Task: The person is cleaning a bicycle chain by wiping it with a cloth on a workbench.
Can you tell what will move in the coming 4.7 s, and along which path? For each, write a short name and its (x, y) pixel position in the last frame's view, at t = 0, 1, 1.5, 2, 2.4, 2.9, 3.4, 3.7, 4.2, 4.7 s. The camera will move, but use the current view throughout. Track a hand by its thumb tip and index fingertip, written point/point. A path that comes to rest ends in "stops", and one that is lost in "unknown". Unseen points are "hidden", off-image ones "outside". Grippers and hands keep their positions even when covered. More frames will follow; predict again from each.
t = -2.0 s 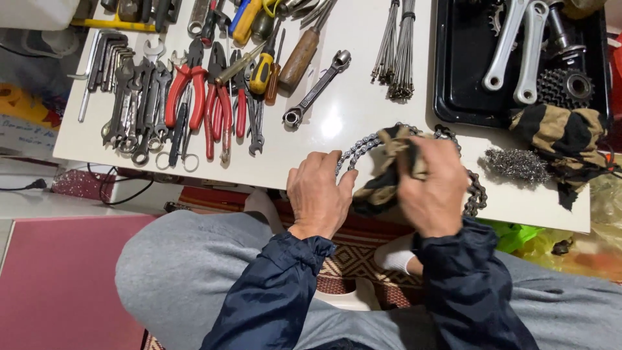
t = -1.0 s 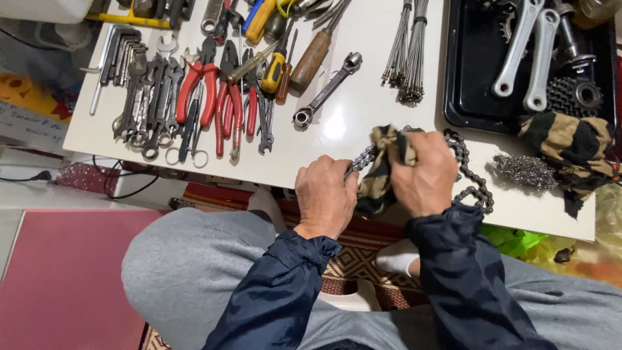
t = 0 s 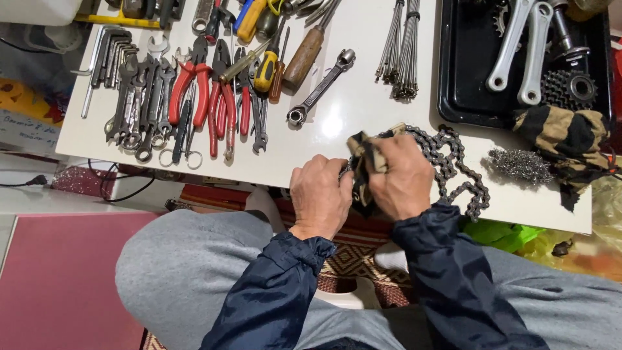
metal bicycle chain: (437, 160) (408, 132) (406, 130) (403, 130) (400, 128) (441, 143) (445, 141) (442, 147) (449, 144) (387, 143)
tan and black striped wiping cloth: (368, 167) (412, 166) (414, 164) (412, 167) (410, 163) (384, 158) (388, 162) (378, 160) (384, 156) (402, 164)
left hand: (350, 174)/(344, 167) (360, 158)/(356, 154) (362, 158)/(357, 152) (360, 160)/(356, 155) (358, 161)/(357, 151) (365, 155)/(364, 149) (366, 156)/(363, 152) (361, 157)/(362, 154) (361, 157)/(360, 153) (373, 151)/(371, 138)
right hand: (364, 153)/(366, 144) (422, 156)/(421, 148) (421, 158)/(420, 148) (418, 159)/(420, 145) (415, 156)/(420, 141) (383, 154)/(384, 143) (393, 148)/(392, 142) (379, 153)/(376, 146) (385, 140)/(387, 134) (410, 148)/(419, 141)

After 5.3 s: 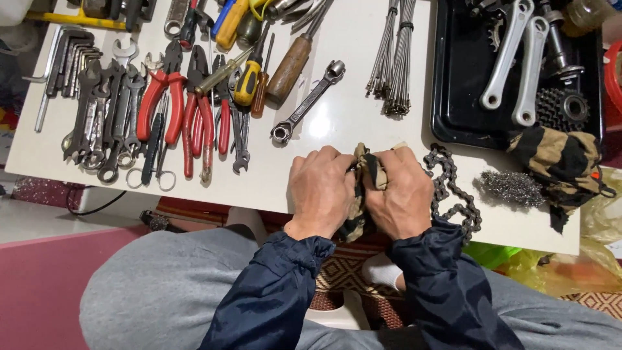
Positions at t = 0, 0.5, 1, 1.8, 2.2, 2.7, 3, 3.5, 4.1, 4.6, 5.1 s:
metal bicycle chain: (440, 177) (443, 172) (373, 166) (396, 161) (449, 167) (376, 169) (455, 172) (447, 169) (392, 167) (448, 167) (453, 172)
tan and black striped wiping cloth: (365, 183) (371, 181) (393, 186) (405, 193) (379, 187) (387, 184) (377, 187) (376, 188) (402, 195) (389, 167) (392, 162)
left hand: (352, 170)/(352, 164) (355, 171)/(354, 165) (350, 177)/(343, 169) (352, 181)/(350, 170) (361, 180)/(361, 171) (363, 175)/(362, 169) (361, 176)/(359, 171) (359, 181)/(359, 174) (362, 182)/(358, 160) (358, 175)/(362, 169) (361, 177)/(360, 171)
right hand: (367, 163)/(371, 163) (386, 156)/(387, 151) (401, 169)/(415, 151) (416, 173)/(422, 165) (392, 161)/(395, 161) (397, 161)/(404, 159) (382, 170)/(389, 164) (390, 178)/(384, 164) (386, 218)/(408, 182) (378, 176)/(386, 160) (387, 164)/(387, 155)

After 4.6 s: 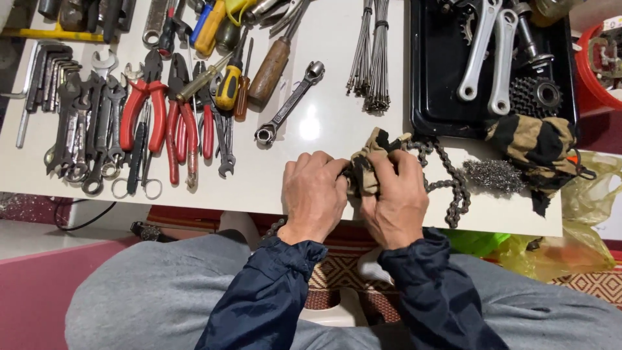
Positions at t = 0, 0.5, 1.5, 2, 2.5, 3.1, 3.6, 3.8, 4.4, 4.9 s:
metal bicycle chain: (428, 160) (432, 165) (366, 171) (361, 168) (429, 168) (370, 166) (349, 167) (349, 167) (358, 162) (381, 156)
tan and black striped wiping cloth: (371, 163) (374, 158) (405, 170) (391, 167) (371, 164) (408, 181) (381, 165) (374, 160) (400, 167) (336, 283)
left hand: (342, 174)/(346, 167) (344, 175)/(344, 169) (346, 182)/(342, 162) (350, 175)/(349, 169) (345, 173)/(347, 168) (324, 176)/(321, 166) (342, 176)/(340, 166) (343, 172)/(341, 164) (340, 170)/(338, 166) (339, 167)/(335, 160)
right hand: (361, 173)/(367, 157) (369, 161)/(369, 152) (406, 172)/(411, 158) (386, 169)/(383, 157) (362, 168)/(359, 163) (403, 182)/(408, 178) (376, 171)/(375, 157) (377, 163)/(372, 153) (393, 169)/(395, 160) (309, 276)/(337, 232)

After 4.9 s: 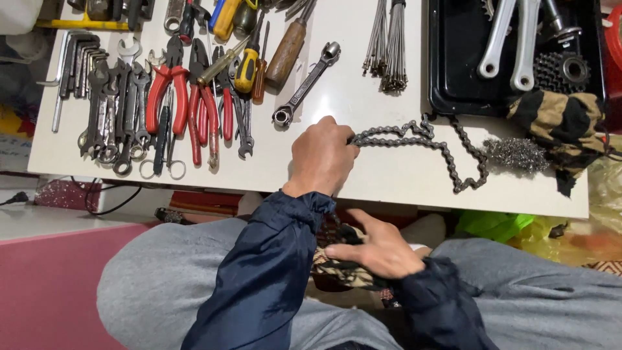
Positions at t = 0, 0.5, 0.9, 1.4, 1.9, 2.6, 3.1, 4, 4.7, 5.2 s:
metal bicycle chain: (394, 139) (385, 144) (388, 154) (381, 155) (387, 153) (386, 152) (385, 152) (380, 147) (357, 152) (353, 158)
tan and black striped wiping cloth: (348, 262) (370, 278) (419, 223) (424, 200) (417, 205) (397, 217) (401, 207) (414, 182) (392, 148) (379, 144)
left hand: (351, 150)/(347, 144) (343, 149)/(341, 142) (340, 155)/(338, 148) (344, 178)/(329, 138) (354, 181)/(330, 138) (344, 168)/(346, 156) (340, 165)/(348, 158) (373, 172)/(352, 134) (363, 170)/(345, 143) (355, 169)/(348, 151)
right hand: (321, 255)/(349, 214) (348, 263)/(366, 260) (416, 208)/(425, 204) (402, 194)/(437, 180) (410, 191)/(422, 187) (393, 201)/(400, 196) (408, 183)/(410, 184) (426, 162)/(441, 176) (393, 146)/(400, 130) (376, 143)/(370, 141)

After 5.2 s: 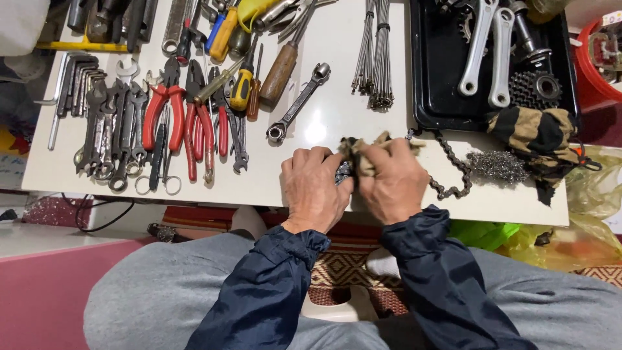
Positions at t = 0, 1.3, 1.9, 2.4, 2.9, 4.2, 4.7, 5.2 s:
metal bicycle chain: (345, 169) (354, 163) (357, 164) (356, 164) (345, 167) (344, 167) (361, 163) (375, 174)
tan and black striped wiping cloth: (369, 156) (412, 173) (397, 158) (402, 165) (356, 165) (365, 167) (415, 185) (418, 185)
left hand: (347, 179)/(340, 162) (335, 182)/(327, 160) (349, 166)/(345, 161) (347, 164)/(341, 162) (342, 163)/(339, 164) (345, 164)/(340, 163) (360, 171)/(353, 149) (365, 174)/(367, 169)
right hand: (366, 155)/(360, 153) (423, 162)/(424, 157) (407, 155)/(406, 142) (413, 153)/(399, 146) (361, 168)/(361, 160) (369, 178)/(367, 167) (414, 172)/(428, 170) (428, 167)/(433, 158)

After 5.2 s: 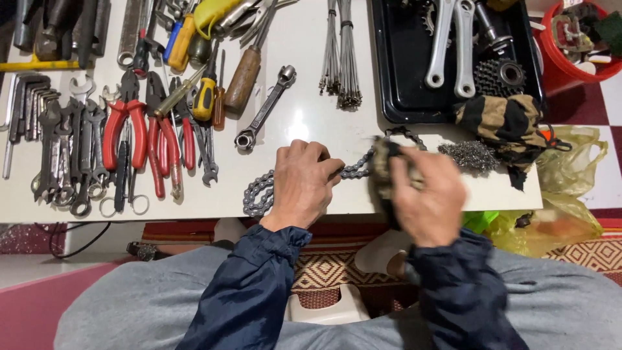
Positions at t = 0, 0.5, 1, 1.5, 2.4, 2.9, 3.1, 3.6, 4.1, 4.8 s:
metal bicycle chain: (348, 171) (345, 175) (331, 184) (331, 187) (342, 156) (332, 147) (337, 148) (336, 154) (330, 158) (339, 162)
tan and black striped wiping cloth: (389, 179) (382, 168) (307, 140) (369, 145) (325, 181) (359, 181) (322, 177) (402, 178) (355, 162) (368, 164)
left hand: (338, 172)/(340, 167) (337, 178)/(337, 174) (326, 191)/(323, 198) (319, 184)/(320, 183) (324, 155)/(322, 153) (318, 147)/(317, 144) (321, 148)/(319, 146) (317, 151)/(319, 148) (322, 154)/(324, 152) (337, 164)/(337, 156)
right hand: (397, 161)/(401, 152) (387, 151)/(390, 150) (309, 152)/(303, 135) (375, 142)/(379, 131) (317, 192)/(318, 181) (358, 184)/(357, 181) (306, 197)/(307, 193) (403, 184)/(409, 170) (358, 166)/(358, 161) (371, 164)/(374, 157)

